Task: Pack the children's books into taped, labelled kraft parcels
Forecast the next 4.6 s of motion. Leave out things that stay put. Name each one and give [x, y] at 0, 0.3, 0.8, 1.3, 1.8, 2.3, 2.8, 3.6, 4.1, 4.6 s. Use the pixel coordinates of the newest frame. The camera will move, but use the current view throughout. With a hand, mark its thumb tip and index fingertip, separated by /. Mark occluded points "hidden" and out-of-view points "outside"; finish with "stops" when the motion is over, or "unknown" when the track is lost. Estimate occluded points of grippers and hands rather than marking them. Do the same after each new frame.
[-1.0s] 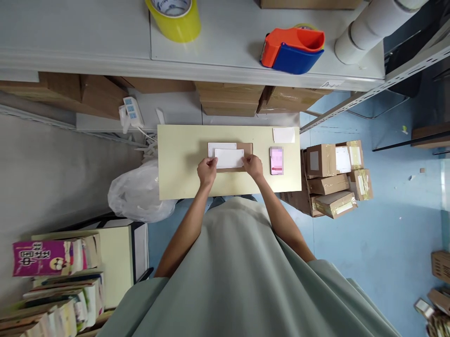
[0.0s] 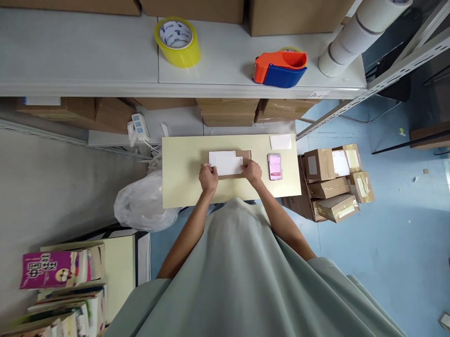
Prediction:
taped kraft parcel: [231, 164] [231, 164] [231, 164] [231, 164] [231, 164] [231, 164] [227, 174] [210, 193] [214, 188] [248, 202]
left hand: [215, 167]/[213, 163] [232, 171]/[232, 158] [225, 172]/[219, 157] [226, 180]/[221, 164] [222, 181]/[221, 164] [204, 182]/[209, 179] [211, 187]/[211, 182] [206, 186]/[205, 184] [214, 184]/[204, 181] [234, 190]/[231, 187]
right hand: [243, 166]/[243, 166] [230, 174]/[229, 159] [228, 183]/[232, 164] [232, 172]/[235, 157] [221, 178]/[222, 162] [248, 182]/[256, 170] [256, 178]/[252, 176] [237, 185]/[243, 189] [234, 185]/[244, 185] [264, 210]/[267, 213]

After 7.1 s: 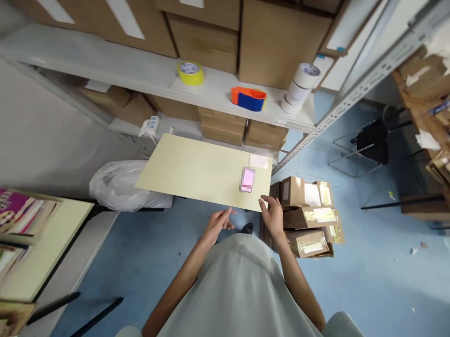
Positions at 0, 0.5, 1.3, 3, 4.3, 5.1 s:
magenta cartoon book: [10, 207] [10, 207] [10, 207] [3, 205] outside outside
left hand: [233, 207]/[236, 215] [91, 240]/[101, 259] outside outside outside outside
right hand: [261, 199]/[259, 198] [145, 228]/[153, 222] outside outside outside outside

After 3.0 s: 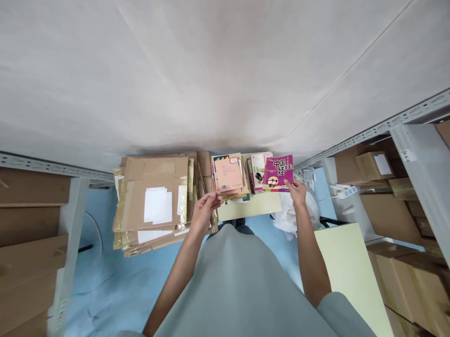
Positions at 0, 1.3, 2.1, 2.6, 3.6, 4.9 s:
magenta cartoon book: [278, 172] [185, 198] [184, 197] [231, 185] [265, 170] [267, 166]
small salmon-pink book: [229, 173] [229, 173] [229, 173] [229, 174] [230, 175] [329, 290]
left hand: [217, 192]/[220, 194] [154, 210]/[155, 211] [156, 210]/[158, 211] [200, 208]/[204, 198] [246, 186]/[229, 166] [304, 282]/[311, 264]
right hand: [285, 178]/[286, 181] [179, 207]/[188, 208] [179, 207]/[185, 208] [234, 202]/[236, 193] [268, 177]/[266, 173] [336, 325]/[325, 312]

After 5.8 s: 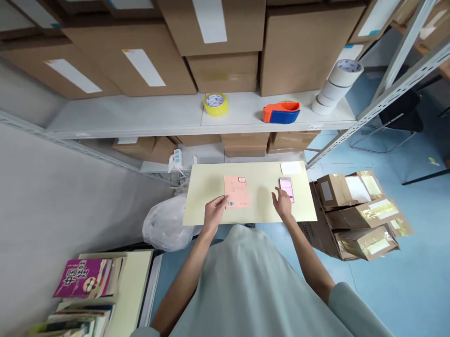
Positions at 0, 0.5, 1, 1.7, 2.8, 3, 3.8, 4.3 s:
small salmon-pink book: [236, 192] [248, 183] [246, 182] [222, 186] [232, 181] [236, 188] [229, 186] [227, 188]
left hand: [231, 196]/[232, 197] [243, 185]/[242, 188] [242, 185]/[240, 188] [220, 194]/[214, 187] [239, 195]/[237, 190] [233, 194]/[228, 187] [218, 192]/[218, 190] [214, 191]/[209, 193]
right hand: [273, 192]/[273, 188] [282, 189]/[289, 181] [276, 186]/[279, 180] [227, 184]/[229, 190] [233, 189]/[230, 190] [241, 187]/[238, 190] [238, 187]/[242, 186] [237, 187]/[237, 189]

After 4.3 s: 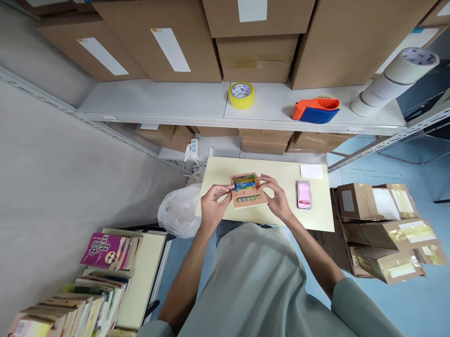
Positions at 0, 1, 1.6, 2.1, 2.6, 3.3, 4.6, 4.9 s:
small salmon-pink book: [247, 189] [246, 191] [244, 189] [243, 185] [235, 194] [223, 182] [217, 172] [217, 172]
left hand: [234, 191]/[228, 192] [236, 188]/[234, 196] [236, 191]/[229, 184] [249, 200]/[236, 183] [223, 197]/[222, 191] [203, 189]/[208, 182] [185, 218]/[187, 220] [176, 211]/[176, 212]
right hand: [259, 189]/[257, 191] [256, 186]/[264, 200] [254, 188]/[251, 186] [244, 196]/[238, 194] [244, 190]/[238, 191] [221, 181]/[224, 179] [203, 195]/[210, 196] [190, 198]/[195, 198]

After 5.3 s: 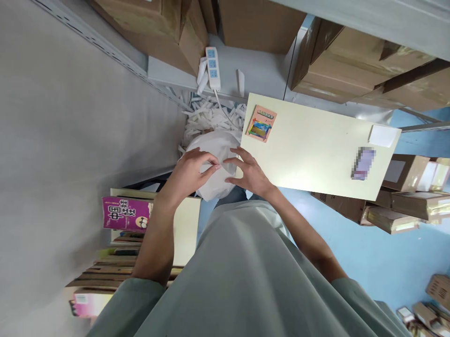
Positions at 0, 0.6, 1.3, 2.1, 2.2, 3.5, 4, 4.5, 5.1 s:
white foam wrapping sheet: [217, 168] [295, 162] [335, 161] [319, 156] [319, 156] [300, 154] [289, 156] [286, 158] [280, 159]
right hand: [223, 178]/[222, 163] [331, 150]/[326, 153] [383, 157]/[376, 163] [375, 162]/[371, 167] [375, 162]/[372, 167] [359, 165]/[356, 170] [317, 161]/[322, 148] [304, 160]/[313, 150] [267, 162]/[274, 148]

